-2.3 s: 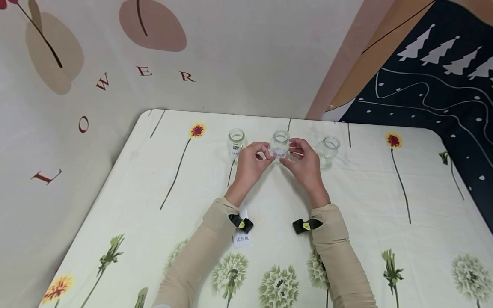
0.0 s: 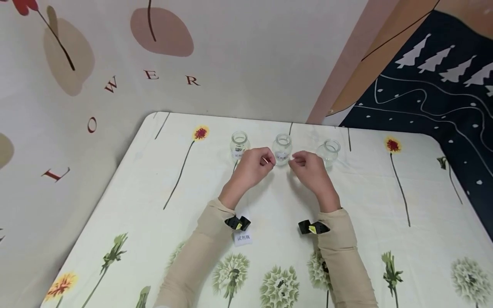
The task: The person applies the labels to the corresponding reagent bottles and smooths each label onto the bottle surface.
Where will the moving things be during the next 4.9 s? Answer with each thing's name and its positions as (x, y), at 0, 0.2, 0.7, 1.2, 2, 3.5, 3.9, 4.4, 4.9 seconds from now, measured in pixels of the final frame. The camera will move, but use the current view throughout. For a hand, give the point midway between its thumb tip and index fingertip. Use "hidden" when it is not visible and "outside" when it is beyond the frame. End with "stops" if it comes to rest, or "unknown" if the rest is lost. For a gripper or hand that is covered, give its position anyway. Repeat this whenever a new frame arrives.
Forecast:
small white printed label: (243, 238) (243, 238) (243, 238) (250, 228) (292, 210) (292, 205) (288, 205) (287, 198) (289, 190)
white label backing sheet: (243, 233) (243, 233) (243, 233) (249, 228) (295, 205) (290, 190) (288, 193) (251, 233) (248, 234)
left hand: (266, 165) (264, 165) (246, 203) (259, 213) (278, 204) (275, 208) (271, 207) (269, 202) (273, 190)
right hand: (284, 162) (272, 192) (242, 227) (249, 220) (293, 205) (292, 197) (283, 195) (250, 227) (293, 201)

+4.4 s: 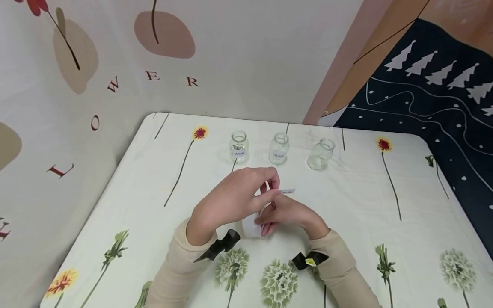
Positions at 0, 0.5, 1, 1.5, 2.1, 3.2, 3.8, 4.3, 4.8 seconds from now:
small white printed label: (287, 191) (288, 184) (294, 183) (294, 185) (307, 177) (321, 166) stops
left hand: (269, 195) (273, 184) (278, 183) (281, 184) (290, 172) (307, 167) (307, 163) stops
right hand: (250, 222) (292, 195) (300, 183) (299, 184) (313, 179) (326, 158) (326, 156) (322, 156) (322, 156)

